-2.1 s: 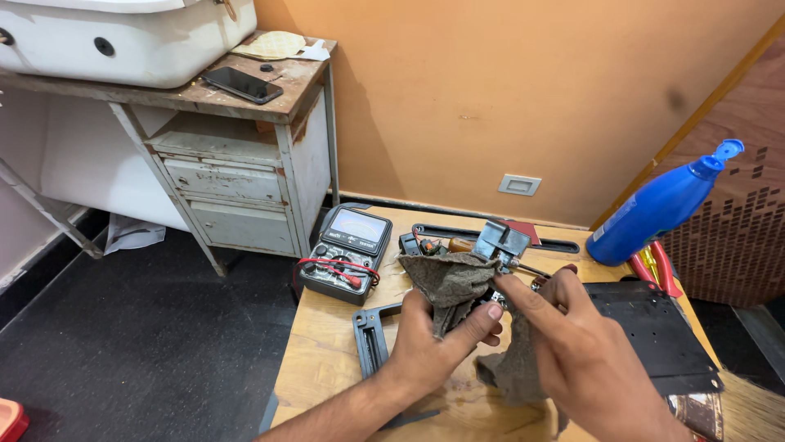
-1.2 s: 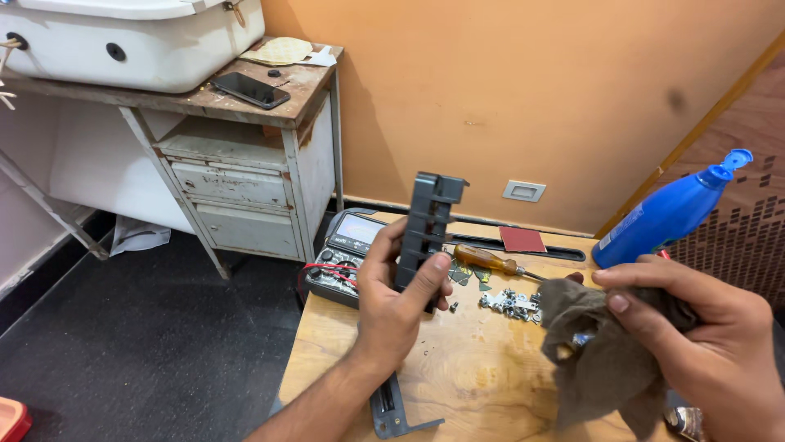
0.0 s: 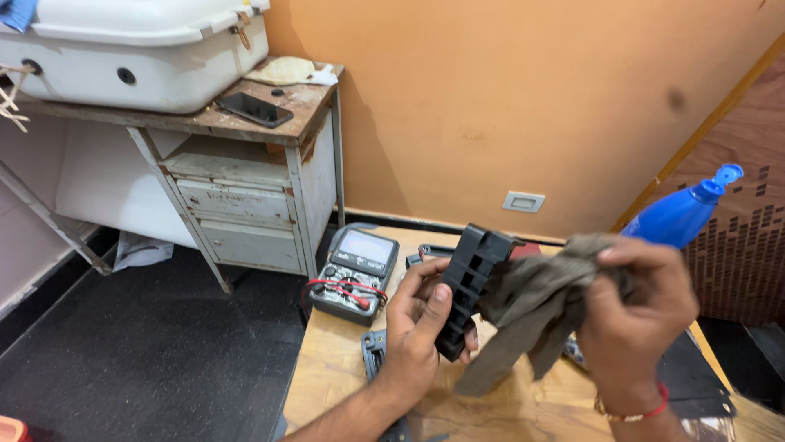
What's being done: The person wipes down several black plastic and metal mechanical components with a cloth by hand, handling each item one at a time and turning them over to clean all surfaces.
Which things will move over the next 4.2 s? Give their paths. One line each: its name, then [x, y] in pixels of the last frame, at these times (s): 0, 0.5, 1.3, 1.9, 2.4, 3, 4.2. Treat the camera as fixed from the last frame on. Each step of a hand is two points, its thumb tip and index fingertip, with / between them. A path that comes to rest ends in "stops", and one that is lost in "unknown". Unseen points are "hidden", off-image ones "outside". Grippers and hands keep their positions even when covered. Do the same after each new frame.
black ribbed plastic bracket: [469, 290] [501, 322] [509, 314] [503, 309] [498, 304] [488, 279] [463, 279]
grey-brown cloth rag: [542, 301] [535, 349] [561, 337] [474, 324] [531, 297] [440, 331] [478, 331]
left hand: [444, 287]/[457, 267] [480, 310]/[471, 261] [507, 363]/[501, 284] [487, 348]/[437, 246] [503, 346]/[452, 248] [478, 325]/[429, 237] [427, 261]/[436, 241]
right hand: [588, 268]/[598, 269] [561, 320]/[521, 280] [584, 275]/[557, 259] [489, 318]/[465, 252] [545, 219]/[570, 183] [453, 342]/[441, 276] [484, 296]/[500, 229]

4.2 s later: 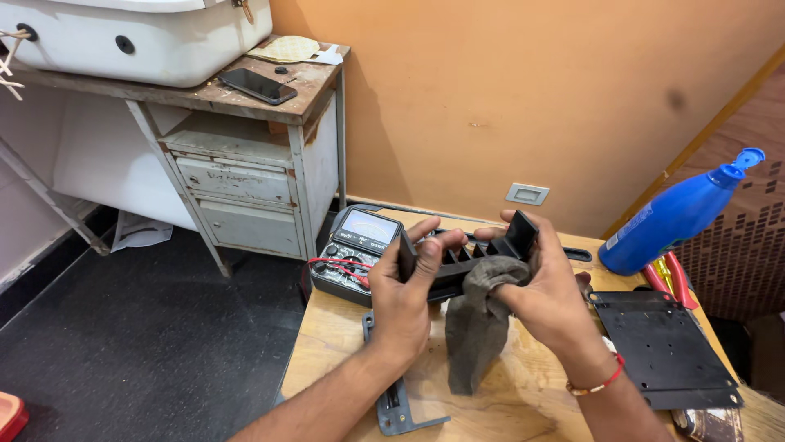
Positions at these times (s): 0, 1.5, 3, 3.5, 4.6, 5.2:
black ribbed plastic bracket: [466, 264] [502, 285] [469, 289] stops
grey-brown cloth rag: [480, 317] [549, 298] [504, 270] [521, 272] [478, 313] [501, 332]
left hand: [431, 244]/[440, 225] [539, 376]/[537, 326] [458, 251]/[484, 241] [456, 248]/[487, 249] [464, 267]/[476, 270] [468, 265]/[477, 274]
right hand: [486, 282]/[505, 214] [570, 239]/[503, 236] [495, 253]/[502, 255] [533, 248]/[555, 241] [508, 310]/[490, 278] [523, 316]/[486, 284]

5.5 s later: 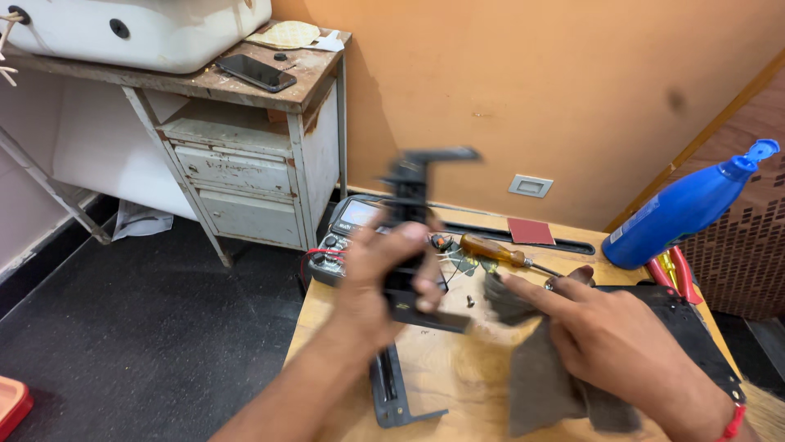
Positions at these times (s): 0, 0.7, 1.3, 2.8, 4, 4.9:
black ribbed plastic bracket: [410, 239] [445, 276] [453, 288] [464, 297] [460, 292] [469, 301]
grey-brown cloth rag: [546, 362] [527, 311] [498, 312] [507, 311] [502, 302] [503, 321]
left hand: [423, 243]/[426, 235] [415, 235]/[451, 249] [437, 247]/[460, 253] [459, 299]/[469, 268] [467, 306]/[457, 268] [458, 306]/[479, 279]
right hand: [558, 328]/[514, 281] [517, 302]/[539, 280] [480, 320]/[484, 274] [496, 310]/[487, 285] [514, 329]/[484, 296] [510, 301]/[493, 287]

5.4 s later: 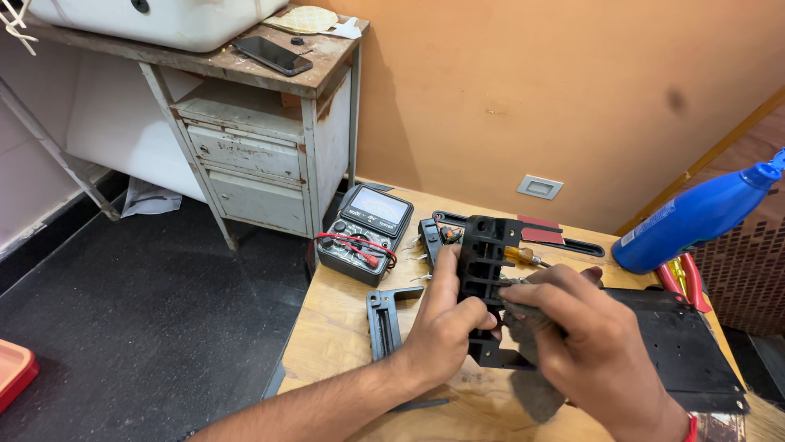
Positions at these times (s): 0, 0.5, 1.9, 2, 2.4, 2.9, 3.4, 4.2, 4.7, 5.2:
black ribbed plastic bracket: [481, 290] [485, 289] [488, 283] [483, 286] [486, 292] [481, 296] [478, 305] [473, 293] [479, 305] [482, 310]
grey-brown cloth rag: [532, 344] [565, 340] [525, 337] [524, 342] [525, 336] [516, 332] [518, 318] [543, 319] [516, 320] [516, 318]
left hand: [485, 311]/[482, 261] [474, 304]/[489, 262] [488, 314]/[479, 261] [483, 308]/[474, 260] [491, 300]/[491, 265] [491, 281]/[486, 273] [490, 283]/[486, 281] [461, 247]/[491, 285] [485, 266]/[487, 272] [492, 274]/[492, 278]
right hand: [535, 321]/[515, 295] [580, 295]/[567, 272] [516, 286]/[520, 274] [524, 288]/[519, 271] [530, 282]/[530, 270] [506, 291]/[507, 273] [506, 288]/[513, 284] [553, 282]/[562, 263] [515, 283]/[513, 264] [518, 288]/[527, 274]

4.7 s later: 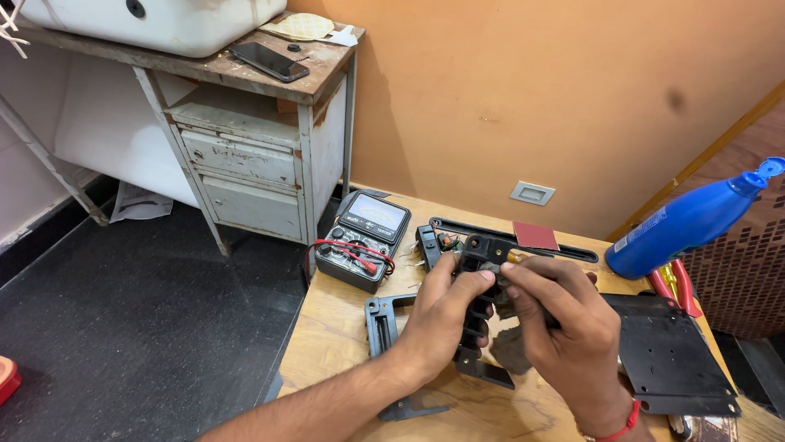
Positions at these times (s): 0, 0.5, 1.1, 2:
grey-brown cloth rag: [513, 322] [513, 320] [519, 321] [550, 301]
right hand: [511, 285]/[510, 266] [514, 290]/[523, 277] [511, 301]/[521, 282] [532, 287]/[557, 291]

